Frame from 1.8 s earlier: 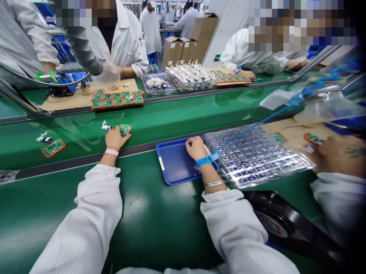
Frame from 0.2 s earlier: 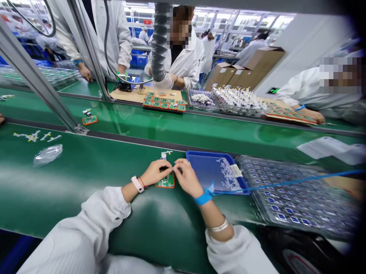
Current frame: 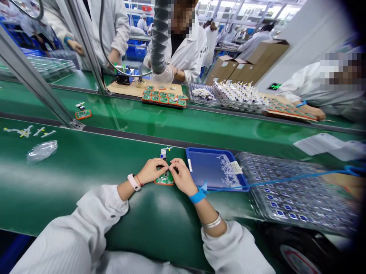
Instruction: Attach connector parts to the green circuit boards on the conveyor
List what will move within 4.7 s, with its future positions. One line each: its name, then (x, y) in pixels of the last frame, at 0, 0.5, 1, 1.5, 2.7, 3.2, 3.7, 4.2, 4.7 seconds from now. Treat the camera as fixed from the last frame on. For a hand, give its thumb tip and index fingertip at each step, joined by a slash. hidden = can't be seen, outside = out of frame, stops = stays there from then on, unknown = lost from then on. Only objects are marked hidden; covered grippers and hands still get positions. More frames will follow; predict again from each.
green circuit board with orange rim: (165, 178) (165, 175) (166, 174) (166, 175) (174, 171) (173, 171) (171, 172) (174, 172) (172, 132)
left hand: (169, 168)/(171, 169) (167, 171)/(168, 173) (166, 170)/(166, 174) (165, 172)/(166, 176) (169, 185)/(169, 169) (171, 168)/(172, 168) (168, 170)/(168, 172) (168, 181)/(169, 166) (161, 135)/(157, 127)
right hand: (171, 168)/(169, 171) (170, 171)/(170, 174) (170, 171)/(170, 175) (169, 173)/(169, 177) (225, 169)/(223, 171) (189, 165)/(187, 168) (171, 169)/(171, 172) (171, 165)/(171, 167) (213, 145)/(210, 147)

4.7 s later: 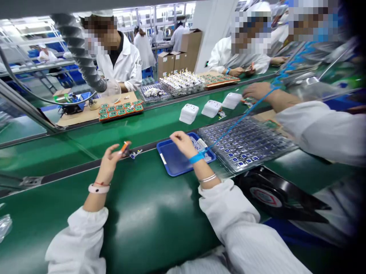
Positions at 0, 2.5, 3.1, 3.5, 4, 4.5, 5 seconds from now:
green circuit board with orange rim: (124, 148) (65, 156) stops
green circuit board with orange rim: (221, 113) (221, 113) (221, 113) (221, 113) (159, 127) (150, 144) (64, 205)
left hand: (123, 152)/(119, 145) (189, 215)/(196, 205) (136, 164)/(130, 155) (135, 164)/(130, 155) (135, 164)/(130, 156) (132, 162)/(130, 157) (135, 185)/(134, 171)
right hand: (172, 138)/(171, 140) (189, 142)/(189, 143) (188, 141)/(188, 144) (184, 136)/(185, 138) (171, 132)/(172, 128) (174, 130)/(169, 132) (147, 161)/(141, 161)

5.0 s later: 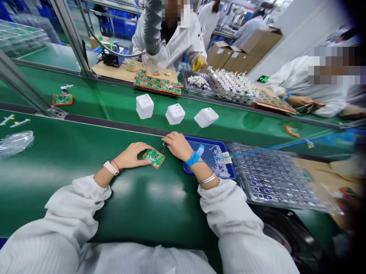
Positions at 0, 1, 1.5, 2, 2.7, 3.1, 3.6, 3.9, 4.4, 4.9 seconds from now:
green circuit board with orange rim: (154, 158) (178, 158) (168, 162) (174, 164) (172, 155) (191, 151) (191, 150) (184, 152) (167, 159) (172, 159)
left hand: (151, 161)/(153, 148) (162, 172)/(163, 155) (161, 171)/(161, 155) (164, 156)/(165, 157) (160, 158)/(160, 159) (161, 158)/(162, 156) (162, 158)/(163, 155) (163, 156)/(164, 156) (161, 159)/(162, 161) (161, 163)/(162, 156)
right hand: (168, 145)/(162, 142) (214, 149)/(212, 152) (213, 152)/(212, 155) (171, 157)/(170, 160) (165, 158)/(164, 162) (216, 147)/(215, 151) (214, 150)/(213, 153) (181, 151)/(180, 154) (164, 158)/(164, 162) (165, 158)/(164, 161)

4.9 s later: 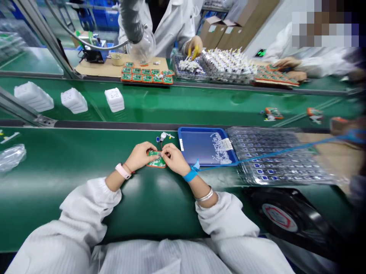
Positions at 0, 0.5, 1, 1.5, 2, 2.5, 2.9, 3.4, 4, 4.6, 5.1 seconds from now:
green circuit board with orange rim: (156, 159) (229, 102) (161, 104) (148, 106) (152, 104) stops
left hand: (158, 159)/(159, 152) (160, 125)/(153, 110) (145, 114)/(141, 101) (144, 119)/(141, 109) (130, 135)/(127, 127) (130, 136)/(128, 129) stops
right hand: (162, 153)/(162, 157) (226, 138)/(222, 138) (227, 133)/(222, 133) (224, 130)/(220, 131) (226, 133)/(221, 131) (213, 138)/(209, 136) (217, 137)/(212, 137) (225, 135)/(221, 136) (225, 131)/(219, 133) (208, 136)/(204, 136) (212, 139)/(206, 137)

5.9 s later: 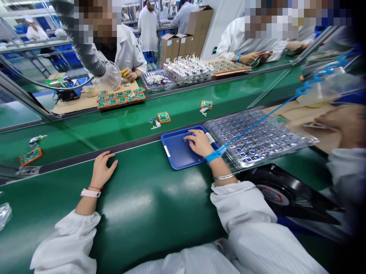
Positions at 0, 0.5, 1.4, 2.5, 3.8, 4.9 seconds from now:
green circuit board with orange rim: (164, 117) (164, 117) (142, 122) (140, 175) (140, 182) (142, 177)
left hand: (117, 160)/(115, 155) (144, 139)/(141, 137) (149, 126)/(138, 123) (145, 181)/(146, 165) (149, 169)/(151, 171) (152, 169)/(153, 170)
right hand: (191, 141)/(184, 139) (191, 137)/(189, 137) (194, 137)/(193, 139) (173, 147)/(174, 150) (153, 168)/(154, 171) (190, 140)/(192, 143)

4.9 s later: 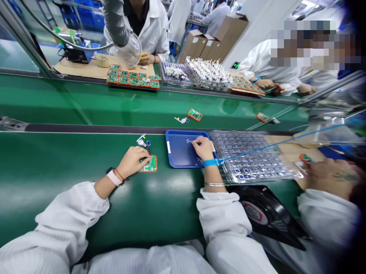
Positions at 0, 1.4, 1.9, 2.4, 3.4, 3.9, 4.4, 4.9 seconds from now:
green circuit board with orange rim: (148, 164) (143, 166) (150, 155) (123, 108) (92, 107) stops
green circuit board with orange rim: (195, 115) (195, 115) (195, 115) (195, 115) (158, 110) (148, 168) stops
left hand: (151, 159)/(151, 160) (148, 158)/(149, 161) (149, 159)/(148, 142) (129, 111)/(122, 101) (141, 122)/(138, 124) (139, 158)/(140, 159) (148, 160)/(149, 161) (147, 159)/(149, 163)
right hand: (193, 142)/(193, 145) (151, 159)/(150, 163) (195, 139)/(194, 142) (194, 140)/(192, 143) (195, 140)/(192, 142) (167, 149)/(165, 152) (151, 159)/(150, 162) (152, 159)/(151, 163)

